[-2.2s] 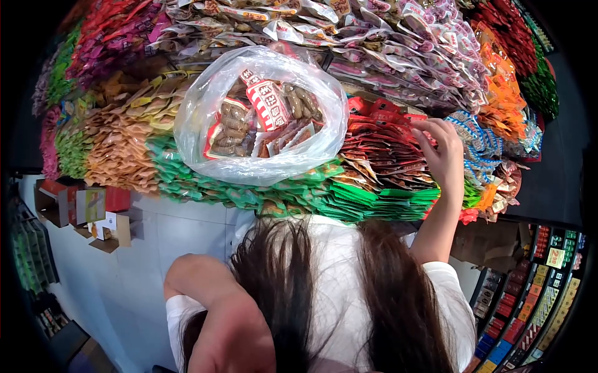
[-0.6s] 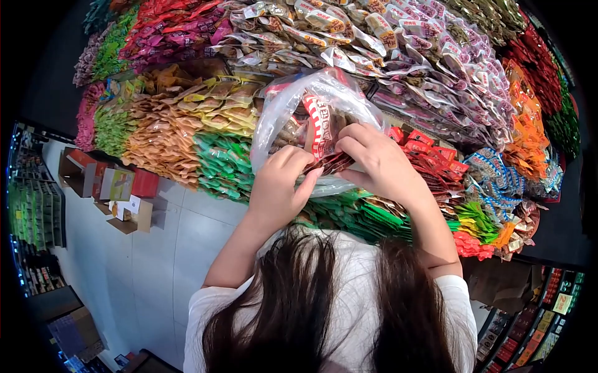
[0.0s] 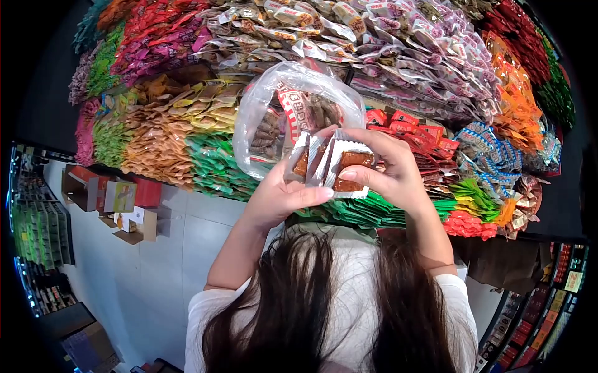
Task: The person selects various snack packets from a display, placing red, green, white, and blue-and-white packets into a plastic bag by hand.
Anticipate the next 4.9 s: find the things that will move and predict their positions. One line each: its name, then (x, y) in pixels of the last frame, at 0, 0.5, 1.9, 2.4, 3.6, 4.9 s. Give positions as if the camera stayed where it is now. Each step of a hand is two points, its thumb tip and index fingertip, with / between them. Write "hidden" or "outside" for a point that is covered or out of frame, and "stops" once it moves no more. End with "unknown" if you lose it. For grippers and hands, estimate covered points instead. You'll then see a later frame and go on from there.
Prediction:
small red snack packets with clear backs: (325, 163) (380, 194) (371, 182) (371, 180) (372, 179) (364, 184)
small red snack packet: (352, 168) (404, 205) (391, 182) (390, 177) (394, 176) (378, 180)
small red snack packet: (447, 147) (447, 147) (449, 146) (445, 146) (448, 141) (448, 126)
left hand: (328, 185)/(328, 134) (391, 196)/(402, 185) (385, 186)/(383, 171) (386, 184)/(380, 165) (388, 180)/(385, 160) (383, 182)/(383, 161)
right hand: (341, 178)/(338, 133) (420, 205)/(421, 173) (463, 148)/(463, 138) (456, 152)/(455, 146) (454, 148)/(455, 133) (462, 131)/(462, 124)

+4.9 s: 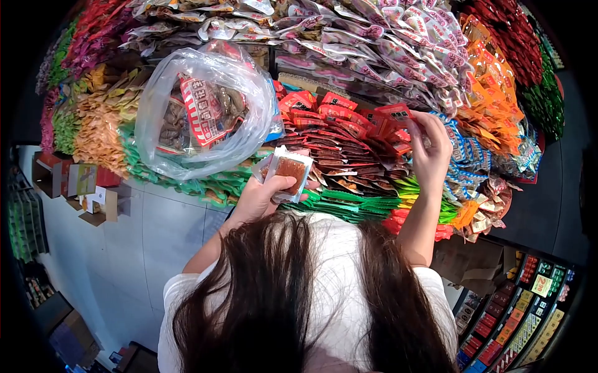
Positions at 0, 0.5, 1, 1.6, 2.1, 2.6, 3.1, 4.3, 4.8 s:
small red snack packet: (394, 114) (381, 126) (379, 126) (379, 129) (382, 127) hidden hidden hidden hidden
left hand: (294, 178)/(302, 152) (296, 180)/(299, 160) (291, 176)/(298, 159) (292, 176)/(299, 158) (289, 176)/(295, 159) (287, 176)/(293, 158) (288, 175)/(291, 156) (285, 178)/(290, 158) (281, 181)/(285, 162)
right hand: (408, 122)/(410, 114) (387, 125)/(385, 117) (385, 124)/(381, 117) (385, 123)/(383, 117) (396, 127)/(396, 120) (374, 113)/(376, 106) (357, 104)/(359, 99) (310, 101)/(307, 90) (313, 107)/(300, 87)

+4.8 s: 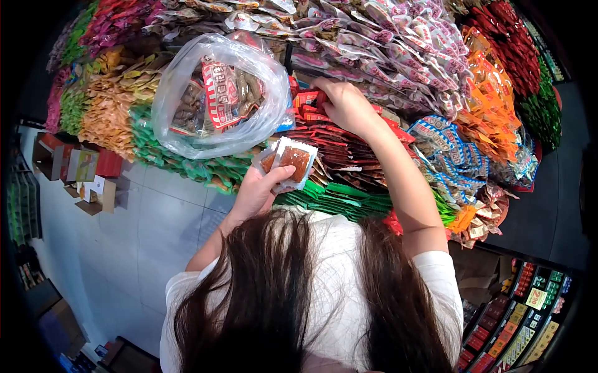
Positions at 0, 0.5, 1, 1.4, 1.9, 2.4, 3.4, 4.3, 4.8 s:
small red snack packets with clear backs: (288, 162) (284, 173) (294, 206) (286, 201) (272, 172) (279, 154) (293, 156) (325, 160) (370, 105)
small red snack packet: (295, 162) (295, 172) (316, 215) (318, 203) (357, 104) (330, 105) (336, 109) stops
left hand: (290, 169)/(294, 151) (292, 179)/(291, 162) (301, 206)/(312, 201) (307, 211)/(306, 195) (284, 180)/(290, 162) (290, 162)/(289, 144) (297, 165)/(296, 146) (306, 170)/(309, 161) (297, 163)/(307, 160)
right hand: (324, 103)/(313, 84) (313, 124)/(311, 104) (324, 224)/(315, 207) (322, 205)/(324, 197) (364, 115)/(362, 102) (346, 107)/(340, 97) (344, 115)/(340, 106) (331, 163)/(330, 149) (388, 103)/(379, 91)

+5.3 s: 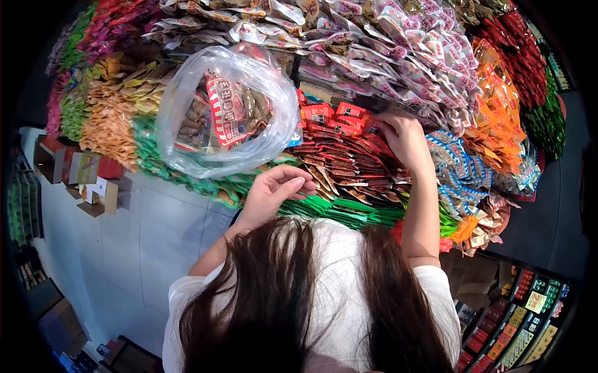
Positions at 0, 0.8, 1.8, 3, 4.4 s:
clear plastic bag of snacks: (228, 111) (225, 109) (245, 100) (392, 179) (377, 177)
red-and-white striped peanut packet: (234, 109) (234, 109) hidden hidden (395, 175)
left hand: (297, 179)/(307, 176) (187, 150)/(187, 136) (210, 66)/(204, 57) (398, 142)/(411, 127) (383, 179)/(386, 137)
right hand: (382, 124)/(377, 115) (286, 149)/(277, 129) (279, 115)/(289, 97) (424, 193)/(430, 175) (411, 189)/(421, 172)

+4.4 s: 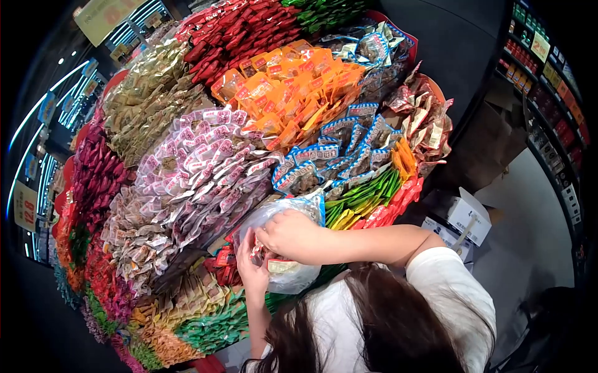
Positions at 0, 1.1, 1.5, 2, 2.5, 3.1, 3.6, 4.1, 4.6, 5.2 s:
red-and-white striped peanut packet: (262, 250) (407, 100) (399, 104) (391, 114) (395, 118) hidden hidden hidden hidden hidden
red-and-white striped peanut packet: (280, 245) (280, 245) (280, 245) (280, 245) (280, 245) (280, 245) (270, 243) (250, 243) (257, 241) (271, 244)
left hand: (275, 250)/(250, 230) (274, 250)/(253, 238) (273, 251)/(252, 239) (274, 251)/(252, 239) (274, 252)/(251, 239) (273, 254)/(261, 246) (254, 250)/(246, 244) (237, 252)/(228, 246) (236, 264)/(225, 246) (271, 260)/(252, 247)
right hand: (272, 247)/(264, 233) (410, 102)/(409, 100) (398, 108)/(396, 108) (398, 118)/(390, 115) (404, 122)/(396, 120) (363, 122)/(346, 114) (294, 245)/(286, 240) (271, 267)/(250, 239) (280, 241)/(271, 235) (281, 254)/(272, 240)

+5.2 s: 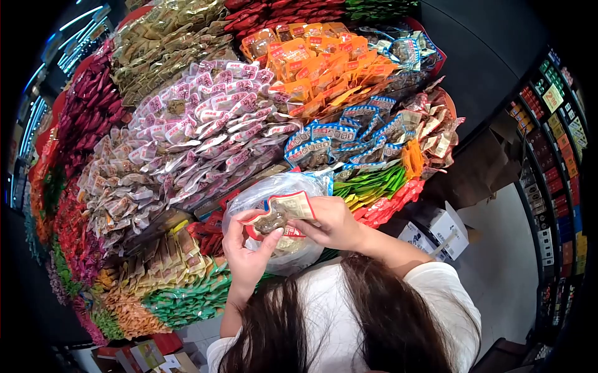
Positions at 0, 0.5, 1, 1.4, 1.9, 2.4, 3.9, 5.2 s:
red-and-white striped peanut packet: (280, 214) (409, 100) (414, 106) (410, 100) (414, 109) (412, 111) (415, 115) (417, 111)
left hand: (280, 231)/(260, 214) (287, 240)/(272, 208) (285, 248)/(273, 220) (285, 246)/(274, 220) stops
right hand: (293, 226)/(287, 209) (416, 112)/(413, 103) (419, 104)/(415, 101) (415, 101)/(409, 94) (420, 113)/(415, 110) (416, 116)/(415, 116) (422, 119)/(414, 117) (416, 102)/(422, 101)

